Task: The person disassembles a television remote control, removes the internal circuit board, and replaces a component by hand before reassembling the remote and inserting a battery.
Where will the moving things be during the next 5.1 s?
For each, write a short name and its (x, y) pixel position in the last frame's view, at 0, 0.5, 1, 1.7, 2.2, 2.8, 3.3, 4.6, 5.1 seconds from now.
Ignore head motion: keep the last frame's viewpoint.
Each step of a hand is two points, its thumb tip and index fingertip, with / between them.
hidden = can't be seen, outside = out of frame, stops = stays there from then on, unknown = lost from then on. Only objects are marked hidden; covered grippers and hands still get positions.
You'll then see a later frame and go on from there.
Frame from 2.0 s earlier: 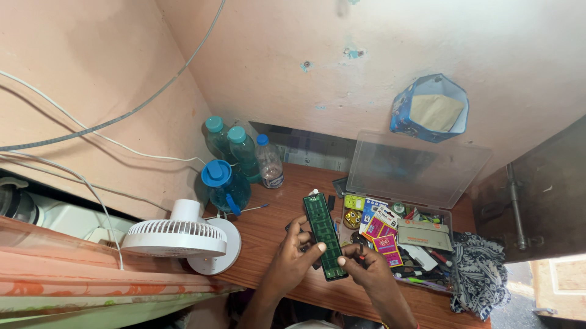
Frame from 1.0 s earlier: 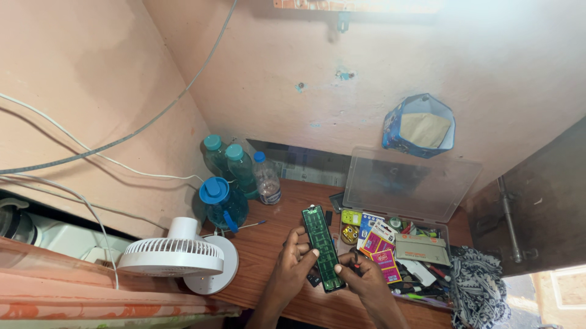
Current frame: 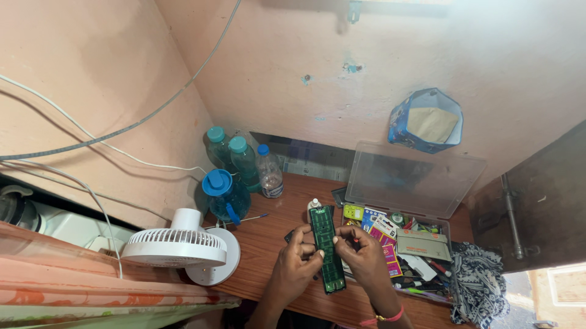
remote back half with green circuit board: (327, 249) (329, 256) (329, 259) (333, 263) (334, 264) (334, 264) (334, 264) (335, 268) (337, 269)
left hand: (321, 252)/(315, 226) (322, 258)/(318, 232) (323, 260)/(320, 234) (323, 263)/(322, 236) (326, 264)/(322, 235) (325, 265)/(322, 236) (325, 266)/(321, 236) (328, 269)/(325, 241) (328, 270)/(326, 243)
right hand: (335, 239)/(332, 236) (346, 244)/(335, 240) (345, 251)/(337, 245) (348, 251)/(338, 247) (350, 253)/(341, 249) (350, 253)/(340, 251) (350, 254)/(341, 252) (350, 267)/(346, 257) (349, 267)/(352, 260)

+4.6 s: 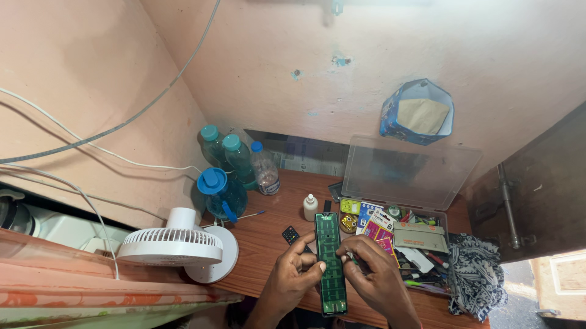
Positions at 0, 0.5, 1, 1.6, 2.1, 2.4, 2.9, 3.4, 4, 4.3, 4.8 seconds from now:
right hand: (345, 262)/(341, 252) (344, 261)/(348, 255) (342, 262)/(340, 235) (342, 272)/(335, 245) (355, 254)/(348, 240) (343, 252)/(337, 249) (354, 243)/(340, 248) (343, 249)/(337, 247) (357, 243)/(344, 251) (357, 244)/(342, 249) (349, 243)/(342, 253)

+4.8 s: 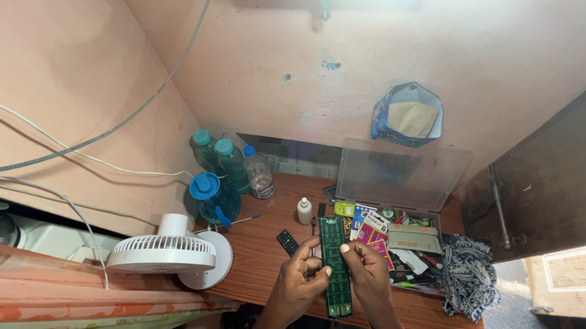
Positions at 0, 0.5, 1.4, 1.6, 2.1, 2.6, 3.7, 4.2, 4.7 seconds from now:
remote back half with green circuit board: (335, 267) (332, 268) (332, 263) (333, 263) (331, 256) (328, 251) (329, 250) (330, 253) (327, 247)
left hand: (328, 271)/(325, 238) (325, 270)/(322, 242) (325, 264)/(322, 235) (321, 262)/(322, 237) (315, 258)/(318, 232) (313, 256)/(320, 226) (315, 251)/(323, 224) (317, 256)/(319, 231) (313, 250)/(318, 224)
right hand: (344, 246)/(337, 257) (351, 248)/(339, 259) (349, 250)/(337, 252) (347, 250)/(338, 251) (345, 243)/(336, 247) (345, 248)/(335, 239) (350, 242)/(334, 240) (340, 245)/(338, 250) (342, 240)/(334, 243)

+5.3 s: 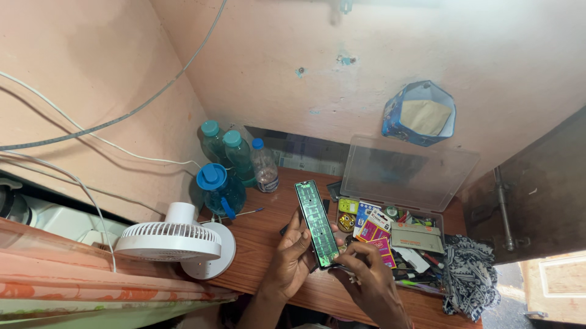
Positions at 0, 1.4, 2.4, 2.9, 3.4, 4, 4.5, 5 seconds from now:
remote back half with green circuit board: (318, 225) (318, 224) (291, 200) (272, 199) (275, 207) (284, 222) (291, 228) (300, 230)
black remote front cover with buttons: (286, 232) (286, 232) (286, 232) (301, 241) (287, 236) (317, 224) (325, 227) (328, 226)
left hand: (308, 227)/(312, 202) (308, 231)/(314, 200) (284, 212)/(291, 187) (266, 209)/(265, 183) (267, 218)/(267, 191) (278, 232)/(280, 202) (281, 240)/(287, 206) (290, 239)/(297, 202)
right hand: (333, 275)/(337, 257) (336, 266)/(330, 260) (333, 253)/(349, 225) (280, 253)/(278, 238) (304, 246)/(306, 241) (347, 225)/(328, 218) (356, 227)/(329, 221) (357, 229)/(332, 225)

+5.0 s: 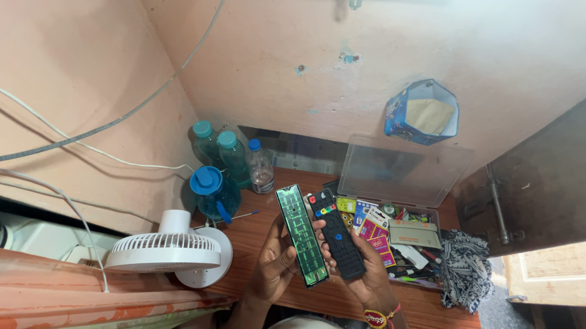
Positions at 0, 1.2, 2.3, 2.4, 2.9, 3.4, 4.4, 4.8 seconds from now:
remote back half with green circuit board: (302, 236) (325, 249) (323, 246) (322, 246) (321, 246) (320, 246) (324, 250) (329, 245)
black remote front cover with buttons: (337, 234) (359, 232) (358, 242) (357, 242) (358, 240) (360, 241) (359, 251) (353, 255)
left hand: (293, 247)/(297, 206) (316, 258)/(321, 215) (312, 255)/(321, 215) (312, 254)/(319, 215) (310, 255)/(314, 214) (318, 258)/(304, 212) (324, 266)/(300, 211) (336, 268)/(303, 208)
right hand: (357, 231)/(331, 227) (364, 231)/(340, 230) (355, 238)/(335, 234) (359, 237)/(338, 230) (369, 234)/(343, 229) (373, 234)/(348, 227) (371, 237)/(346, 228) (356, 243)/(343, 230)

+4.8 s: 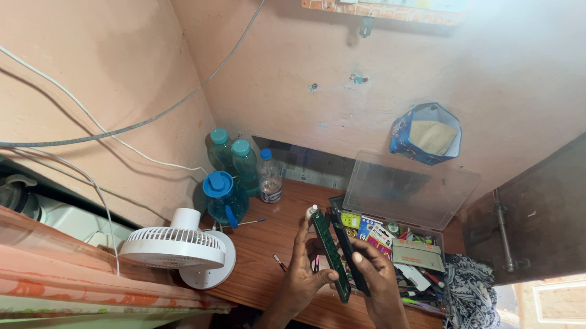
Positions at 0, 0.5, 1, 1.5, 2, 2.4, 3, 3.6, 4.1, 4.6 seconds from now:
remote back half with green circuit board: (330, 255) (330, 252) (329, 249) (329, 248) (330, 249) (333, 250) (335, 250) (331, 246) (337, 264) (342, 271)
black remote front cover with buttons: (348, 251) (337, 252) (335, 248) (336, 247) (336, 247) (338, 247) (339, 248) (333, 244) (338, 262) (343, 269)
left hand: (336, 277)/(308, 218) (342, 274)/(314, 216) (340, 271)/(311, 213) (338, 272)/(312, 212) (341, 271)/(312, 212) (339, 262)/(314, 213) (337, 257)/(314, 215) (315, 241)/(314, 219) (321, 239)/(327, 233) (329, 252)/(335, 244)
right hand: (357, 256)/(345, 242) (347, 256)/(341, 240) (343, 257)/(340, 238) (341, 259)/(341, 239) (337, 261)/(339, 238) (338, 258)/(342, 233) (337, 262)/(340, 235) (325, 260)/(343, 237) (345, 257)/(349, 247) (352, 252)/(345, 243)

